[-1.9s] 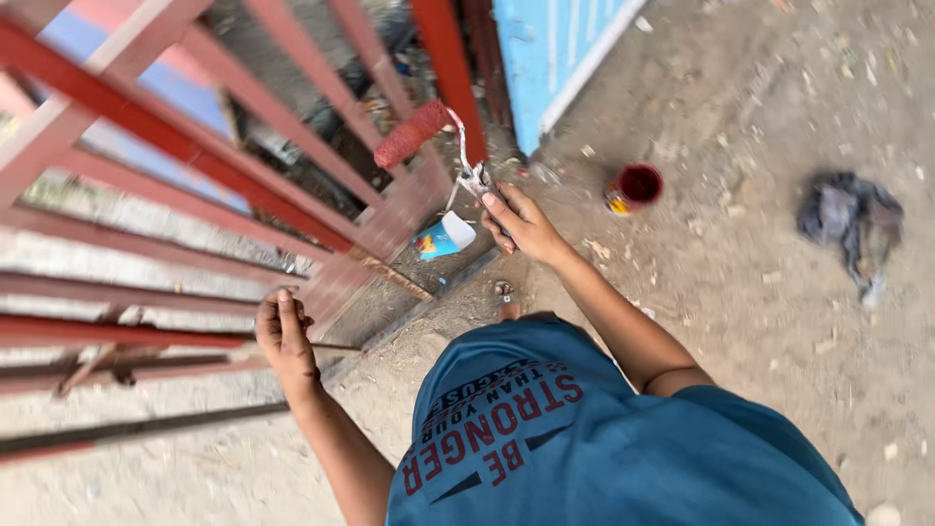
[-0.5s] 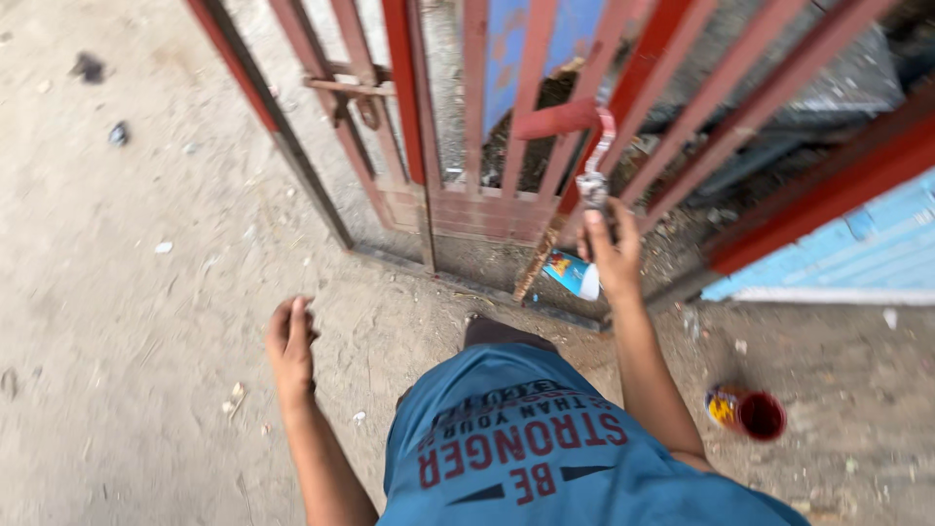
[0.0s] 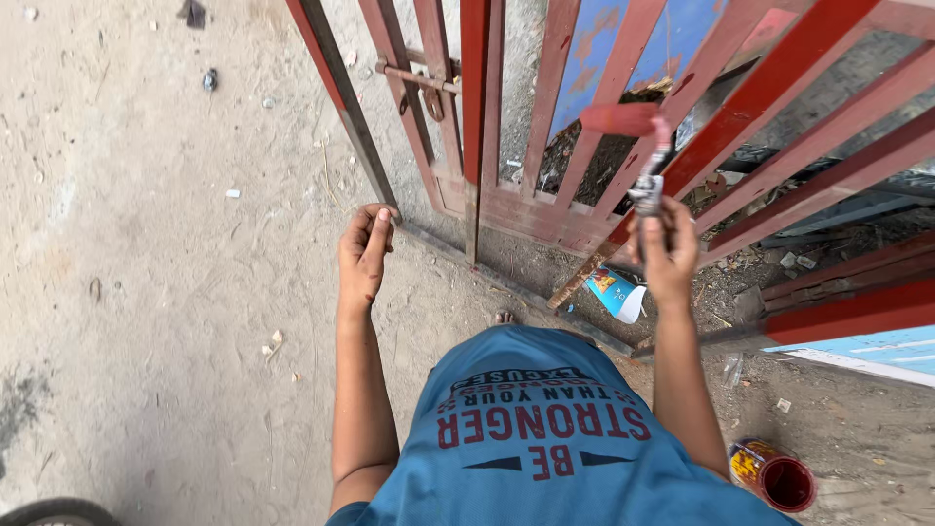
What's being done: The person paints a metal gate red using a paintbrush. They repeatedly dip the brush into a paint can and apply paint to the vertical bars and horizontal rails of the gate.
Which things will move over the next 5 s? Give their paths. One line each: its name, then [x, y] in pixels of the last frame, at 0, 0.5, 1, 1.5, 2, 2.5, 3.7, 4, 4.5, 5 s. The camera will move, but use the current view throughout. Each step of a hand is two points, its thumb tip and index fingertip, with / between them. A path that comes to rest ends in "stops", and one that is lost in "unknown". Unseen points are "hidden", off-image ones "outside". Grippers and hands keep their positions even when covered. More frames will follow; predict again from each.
small red paint roller: [652, 164] [528, 164] [679, 182] [863, 267] outside outside outside outside outside outside
left hand: [384, 215]/[396, 217] [300, 260]/[311, 259] [370, 145]/[380, 147] [603, 212]/[615, 208] [798, 147]/[878, 81] outside unknown
right hand: [647, 220]/[646, 206] [544, 198]/[557, 182] [627, 223]/[634, 213] [768, 273]/[773, 265] [920, 263]/[904, 246] outside outside/[922, 339] outside/[927, 321] outside outside

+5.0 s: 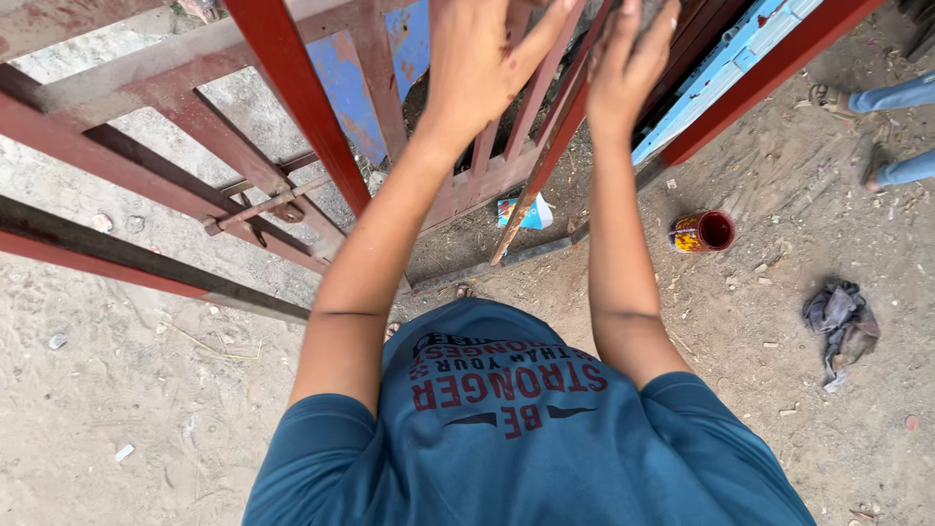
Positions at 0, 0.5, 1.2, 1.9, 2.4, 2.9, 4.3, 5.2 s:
small red paint roller: [654, 17] outside [575, 13] outside [558, 48] [597, 42] [568, 164] [567, 117]
right hand: [629, 23]/outside outside [534, 62]/[551, 43] [587, 174]/[591, 156] [629, 190]/[629, 177] [647, 226]/[645, 218] [613, 214]/[612, 205] [598, 231]/[597, 223]

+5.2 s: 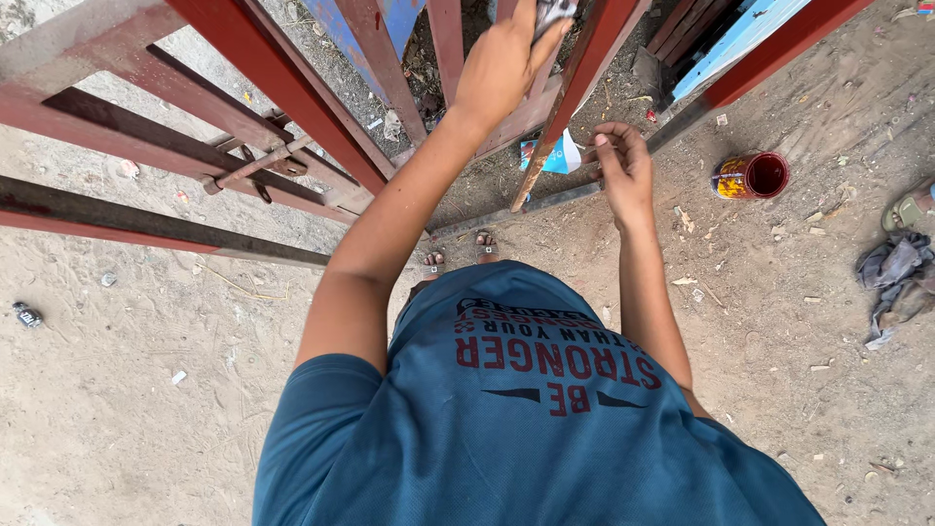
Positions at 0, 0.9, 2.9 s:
left hand: [561, 40]/[531, 16] outside [531, 116]/[509, 101]
right hand: [599, 143]/[599, 135] [612, 140]/[612, 134] [599, 166]/[599, 161]

